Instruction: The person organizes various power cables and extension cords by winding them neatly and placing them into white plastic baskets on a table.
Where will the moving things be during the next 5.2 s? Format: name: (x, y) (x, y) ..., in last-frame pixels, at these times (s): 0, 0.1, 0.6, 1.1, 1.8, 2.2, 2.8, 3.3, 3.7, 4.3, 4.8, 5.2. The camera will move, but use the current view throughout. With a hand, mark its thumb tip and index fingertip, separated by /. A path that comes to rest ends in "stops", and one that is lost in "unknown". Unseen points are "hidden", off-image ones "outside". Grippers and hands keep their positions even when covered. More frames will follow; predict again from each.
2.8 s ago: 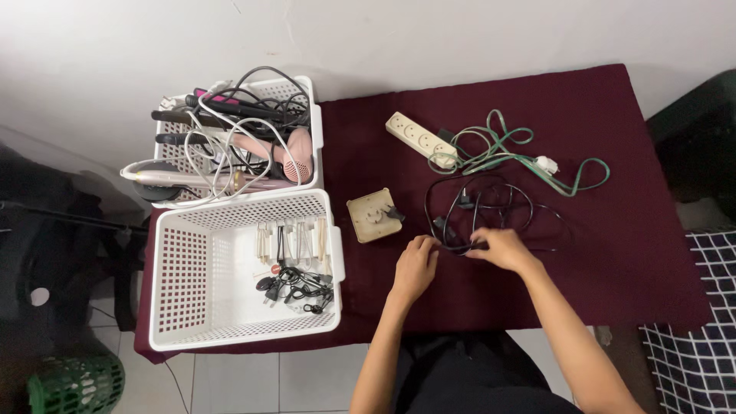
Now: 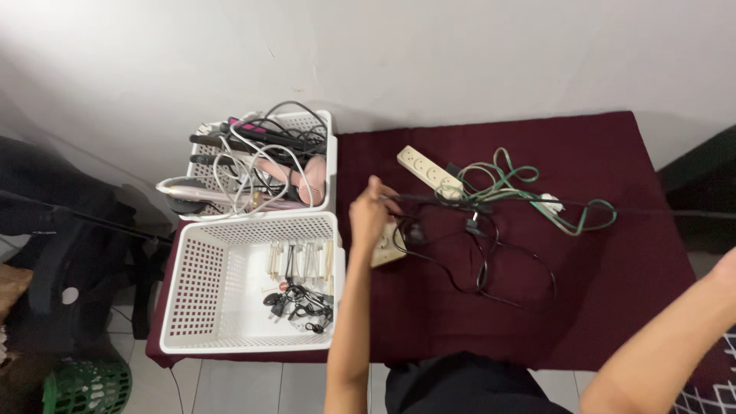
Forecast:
short black power cable: (552, 205) (563, 203) (500, 216) (455, 254) (434, 248) (429, 251) (408, 203) (394, 220) (370, 215) (422, 215) (442, 222) (432, 251)
left hand: (374, 176)/(394, 198) (392, 180)/(424, 201) (309, 226)/(306, 223) (237, 298)/(235, 285) (185, 247)/(187, 238) (184, 239)/(185, 218) (400, 189)/(397, 156) (344, 172)/(361, 164) (249, 173)/(263, 161) (289, 176)/(309, 161) (441, 232)/(429, 201) (418, 225)/(416, 187)
right hand: outside (733, 225)/(729, 214) outside/(730, 216) (714, 200)/(709, 198) (716, 209)/(720, 199) (718, 183)/(717, 169) (410, 206)/(418, 169) (403, 228)/(415, 190) (494, 249)/(484, 257) (593, 201)/(573, 219) (445, 211)/(438, 199) (439, 212)/(422, 211)

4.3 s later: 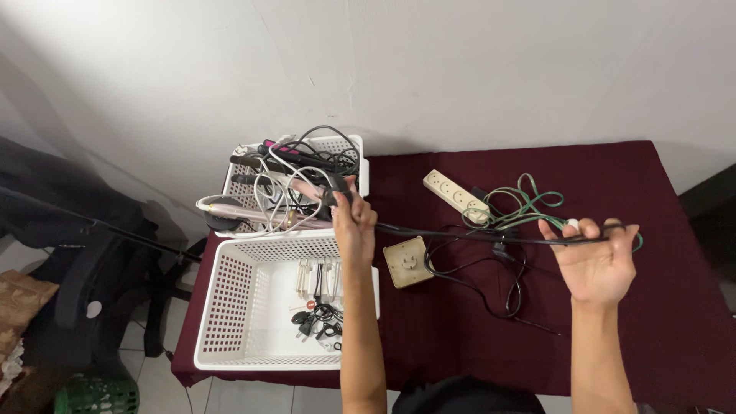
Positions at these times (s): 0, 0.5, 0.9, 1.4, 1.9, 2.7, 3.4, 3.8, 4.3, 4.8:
short black power cable: (466, 236) (479, 243) (468, 271) (476, 240) (481, 251) (466, 241) (474, 246) (440, 205) (445, 221) (441, 221)
left hand: (335, 193)/(353, 179) (481, 253)/(468, 223) (454, 245)/(455, 208) (466, 249)/(463, 248) (466, 253)/(464, 270) (481, 257)/(469, 230) (446, 276)/(433, 276) (381, 206)/(396, 204) (397, 218)/(414, 217) (414, 215)/(416, 206)
right hand: (636, 228)/(618, 245) (481, 233)/(473, 221) (476, 233)/(456, 232) (498, 216)/(469, 218) (492, 216)/(490, 236) (473, 234)/(477, 222) (562, 184)/(551, 196) (535, 222)/(509, 219) (516, 234)/(496, 230) (465, 255)/(454, 254)

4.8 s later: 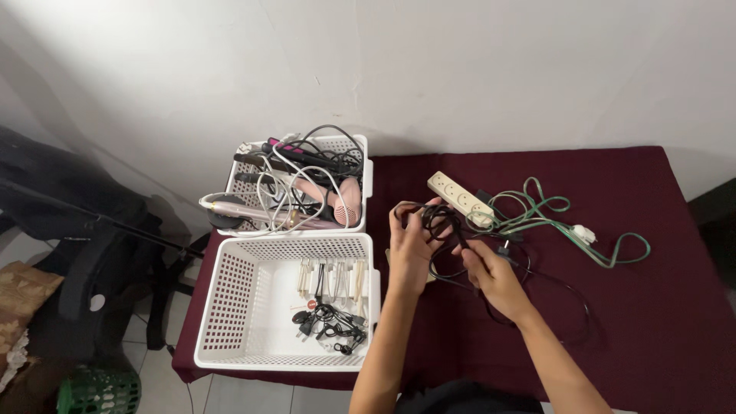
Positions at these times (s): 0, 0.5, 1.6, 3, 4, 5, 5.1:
short black power cable: (440, 222) (459, 231) (441, 271) (511, 212) (497, 177) (446, 257) (444, 262)
left hand: (413, 216)/(415, 207) (443, 229)/(441, 216) (403, 211)/(411, 235) (431, 230)/(444, 210) (418, 200)/(430, 189) (412, 269)/(414, 264) (411, 269)/(411, 271)
right hand: (464, 256)/(454, 254) (471, 248)/(463, 250) (457, 271)/(461, 277) (548, 206)/(523, 202) (506, 218)/(479, 198) (466, 280)/(461, 267) (464, 287)/(462, 275)

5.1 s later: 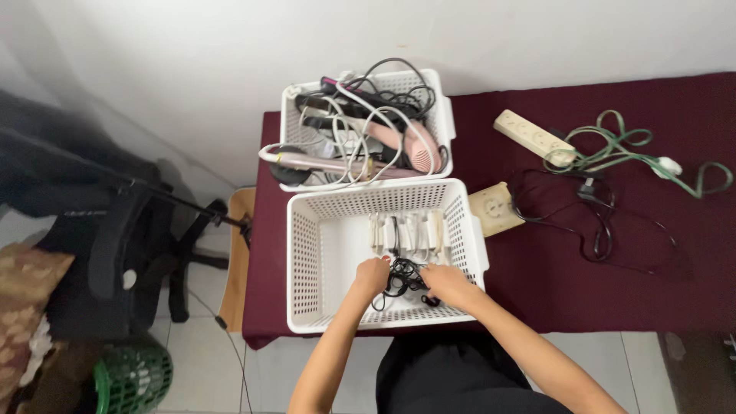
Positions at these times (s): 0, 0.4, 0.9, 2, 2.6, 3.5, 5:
short black power cable: (401, 278) (391, 304) (287, 328) stops
long thick black power cable: (592, 216) (592, 216) (592, 216) (592, 216) (502, 237) (476, 256) (516, 334)
left hand: (381, 272)/(381, 273) (379, 297)/(376, 277) (426, 279)/(422, 268) (437, 297)/(436, 277) (439, 280)/(435, 252) (417, 291)/(404, 268) (379, 265)/(375, 263)
right hand: (431, 295)/(430, 282) (416, 307)/(414, 297) (490, 269)/(495, 257) (500, 242)/(499, 239) (468, 287)/(473, 273) (464, 243)/(489, 236) outside

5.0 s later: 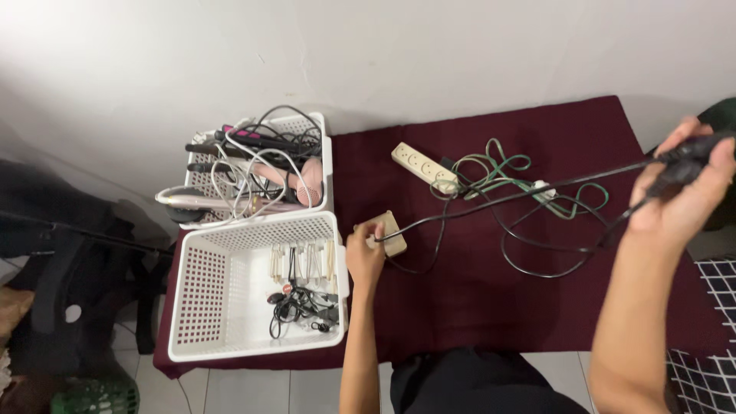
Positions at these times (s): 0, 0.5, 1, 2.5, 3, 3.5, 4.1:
long thick black power cable: (506, 201) (489, 215) (470, 223) (471, 210) (457, 247) (452, 274) (441, 238)
left hand: (381, 224)/(377, 225) (320, 239)/(308, 250) (286, 240)/(288, 262) (275, 211)/(285, 218) (228, 250)/(242, 262) (203, 306)/(196, 272) (202, 269)/(217, 269)
right hand: (729, 148)/(702, 142) outside (717, 159)/(704, 159) unknown

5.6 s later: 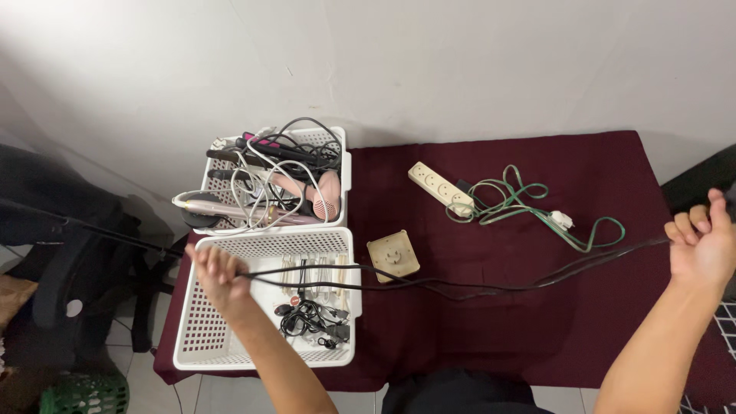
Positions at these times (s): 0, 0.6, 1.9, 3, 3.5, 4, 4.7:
long thick black power cable: (466, 287) (427, 240) (464, 208) (495, 223) (453, 199) (453, 206) (450, 191)
left hand: (185, 252)/(203, 264) (402, 149)/(418, 127) (486, 247)/(447, 164) (432, 288)/(416, 295) (315, 209)/(339, 201) (302, 202)/(322, 226) (334, 197)/(350, 179)
right hand: (721, 201)/(707, 201) (437, 187)/(436, 178) (472, 154)/(466, 167) (604, 142)/(586, 155) (562, 147)/(549, 158) (603, 167)/(582, 194) (592, 144)/(574, 175)

